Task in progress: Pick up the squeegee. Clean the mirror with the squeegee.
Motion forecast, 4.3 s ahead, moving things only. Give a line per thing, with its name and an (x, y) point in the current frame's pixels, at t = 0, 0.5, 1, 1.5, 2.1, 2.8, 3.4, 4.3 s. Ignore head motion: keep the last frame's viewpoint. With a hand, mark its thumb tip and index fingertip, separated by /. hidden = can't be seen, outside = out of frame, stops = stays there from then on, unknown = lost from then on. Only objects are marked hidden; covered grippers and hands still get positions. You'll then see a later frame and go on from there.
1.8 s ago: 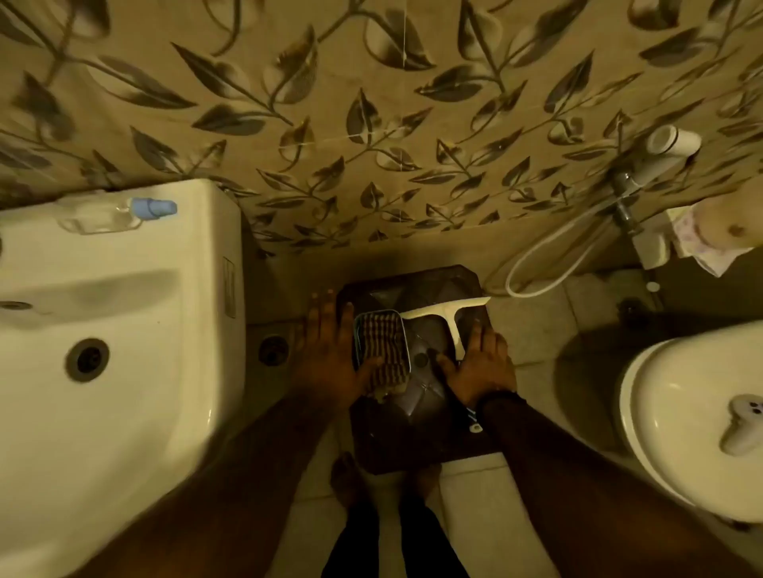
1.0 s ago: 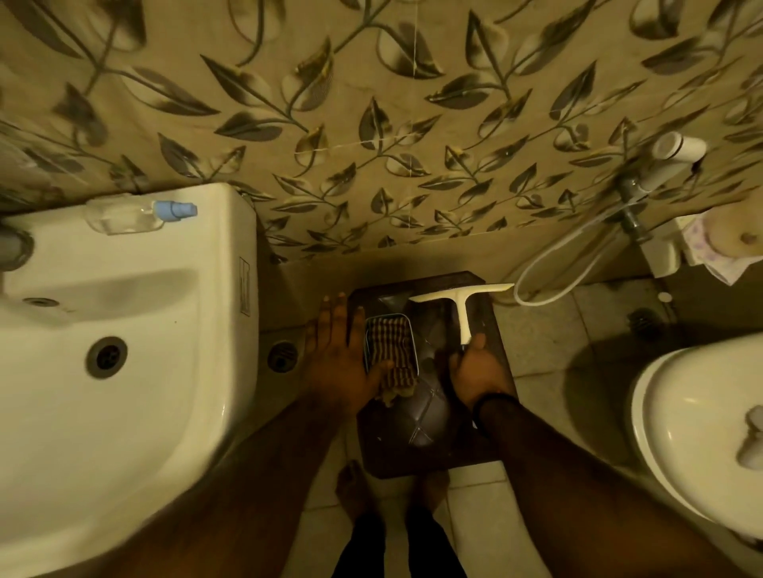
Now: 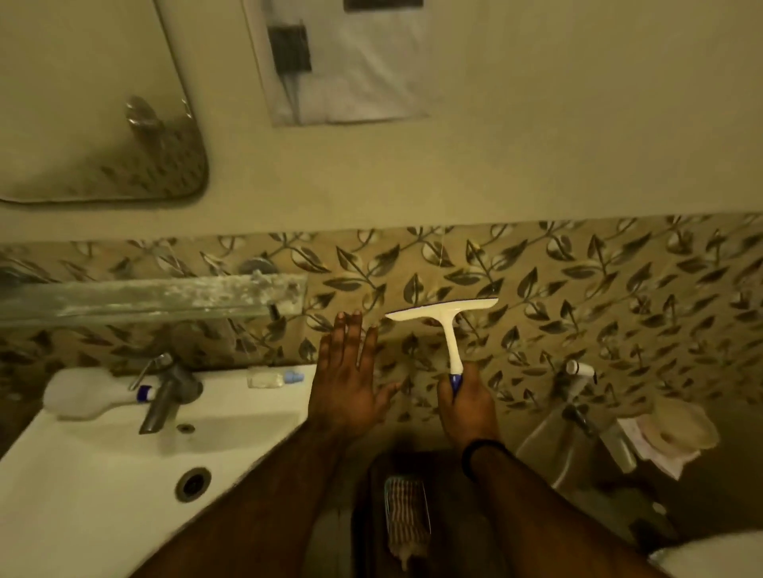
white and blue squeegee: (452, 343) (407, 207) (262, 119) (126, 82) outside outside outside outside
left hand: (399, 375)/(371, 326) (326, 273)/(289, 214) (166, 252)/(92, 202) (97, 252)/(0, 207) (103, 213)/outside (110, 206)/outside (115, 210)/outside (115, 209)/outside
right hand: (444, 376)/(455, 378) (391, 255)/(404, 262) (249, 183)/(267, 172) (122, 155)/(151, 141) (6, 34)/(65, 29) outside outside outside

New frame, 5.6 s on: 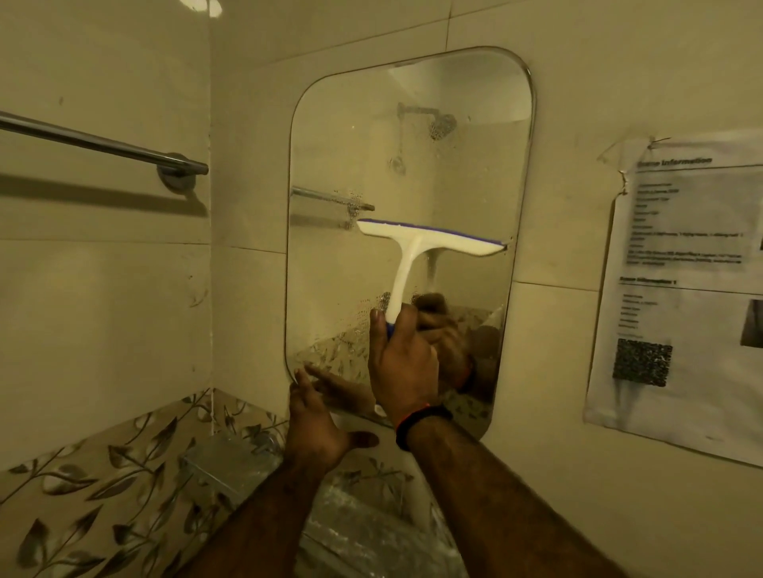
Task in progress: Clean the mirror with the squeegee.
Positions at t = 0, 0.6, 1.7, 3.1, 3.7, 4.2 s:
white and blue squeegee: (402, 274) (396, 328) (390, 403) (389, 411) (386, 411) (380, 467)
right hand: (374, 314)/(393, 308) (369, 368)/(388, 364) (365, 448)/(375, 442) (357, 455)/(366, 451) (354, 450)/(362, 446) (349, 500)/(356, 510)

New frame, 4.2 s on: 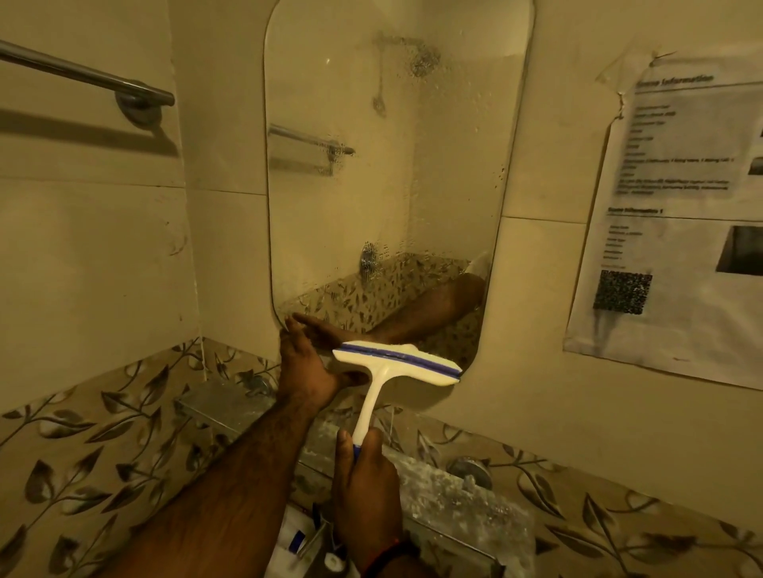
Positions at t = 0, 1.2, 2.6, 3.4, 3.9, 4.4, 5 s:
white and blue squeegee: (371, 399) (357, 76) (364, 137) (350, 288) (350, 339) (346, 379) (346, 383)
left hand: (364, 377)/(288, 316) (369, 376)/(289, 322) (368, 376)/(286, 320) (332, 347)/(299, 325) (294, 323)/(299, 327) (330, 365)/(295, 329) (343, 363)/(293, 327)
right hand: (343, 429)/(349, 437) (331, 117)/(351, 133) (339, 177)/(357, 187) (324, 326)/(340, 326) (323, 379)/(336, 375) (321, 413)/(330, 411) (320, 417)/(326, 418)

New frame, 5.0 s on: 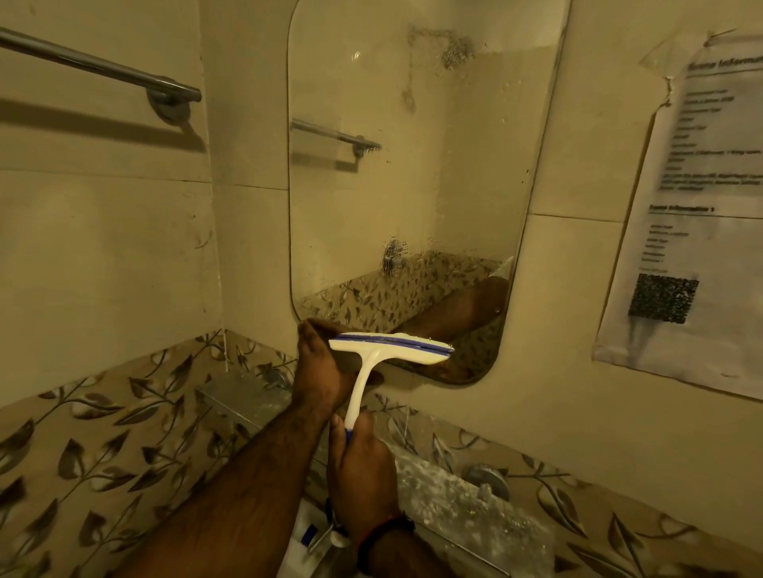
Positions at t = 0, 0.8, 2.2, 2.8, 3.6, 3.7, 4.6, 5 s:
white and blue squeegee: (360, 383) (358, 388) (354, 226) (351, 83) (357, 39) (356, 40) (354, 48) (356, 21)
left hand: (359, 361)/(311, 324) (368, 369)/(316, 323) (375, 366)/(330, 335) (382, 375)/(307, 319) (383, 372)/(300, 312) (384, 368)/(301, 311) (373, 325)/(294, 301) (370, 323)/(292, 299)
right hand: (332, 416)/(339, 416) (331, 420)/(339, 428) (326, 261)/(348, 270) (328, 125)/(350, 139) (336, 84)/(358, 94) (335, 92)/(351, 88) (333, 95)/(352, 100) (332, 66)/(352, 82)

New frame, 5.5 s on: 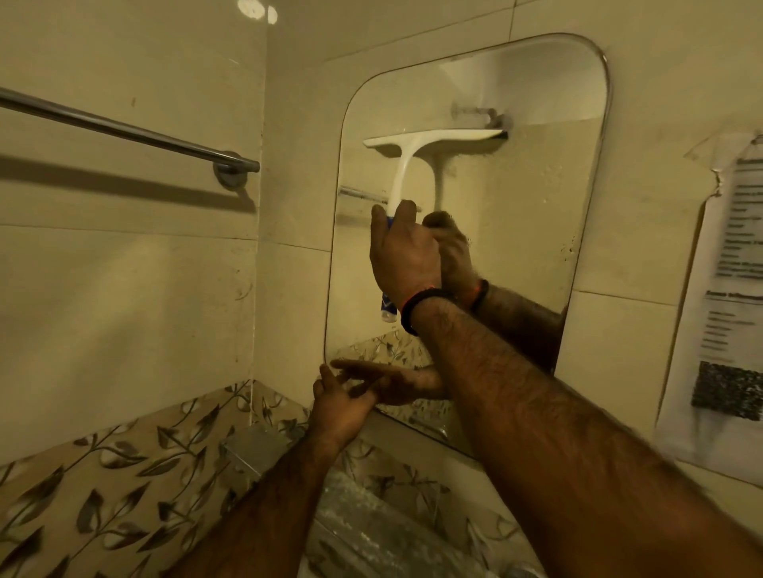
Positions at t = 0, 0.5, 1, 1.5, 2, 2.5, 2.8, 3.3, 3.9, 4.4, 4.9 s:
white and blue squeegee: (399, 175) (394, 242) (388, 310) (372, 382) (368, 424) (366, 439) (366, 442) (364, 452) (368, 328) (377, 170) (359, 121)
left hand: (386, 377)/(324, 360) (373, 383)/(331, 358) (346, 418)/(335, 373) (331, 417)/(326, 370) (328, 433)/(332, 374) (330, 431)/(330, 374) (330, 434)/(329, 375) (333, 441)/(331, 379) (347, 380)/(345, 373) (348, 372)/(326, 344) (344, 374)/(331, 346)
right hand: (377, 209)/(391, 218) (370, 278)/(384, 285) (366, 346)/(383, 353) (345, 419)/(357, 426) (338, 459)/(351, 462) (336, 474)/(346, 479) (336, 477)/(346, 484) (337, 485)/(346, 493) (340, 359)/(350, 368) (356, 201)/(371, 210) (341, 155)/(358, 168)

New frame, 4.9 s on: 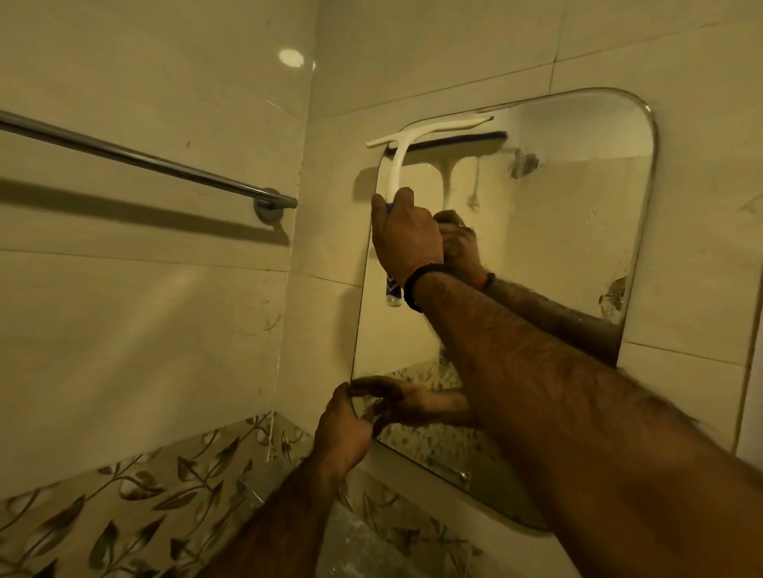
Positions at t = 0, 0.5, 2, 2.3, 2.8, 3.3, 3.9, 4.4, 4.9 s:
white and blue squeegee: (397, 164) (396, 162) (361, 383) (368, 418) (370, 450) (372, 471) (378, 525) (425, 411) (454, 359)
left hand: (368, 413)/(355, 381) (372, 405)/(357, 382) (359, 443)/(361, 437) (345, 449)/(339, 421) (335, 451)/(325, 403) (348, 467)/(340, 416) (353, 474)/(344, 423) (355, 446)/(345, 400) (380, 437)/(370, 391)
right hand: (379, 195)/(393, 207) (379, 191)/(392, 204) (344, 416)/(357, 421) (348, 457)/(361, 456) (345, 487)/(356, 493) (348, 504)/(358, 517) (352, 547)/(359, 559) (392, 440)/(397, 451) (425, 388)/(430, 401)

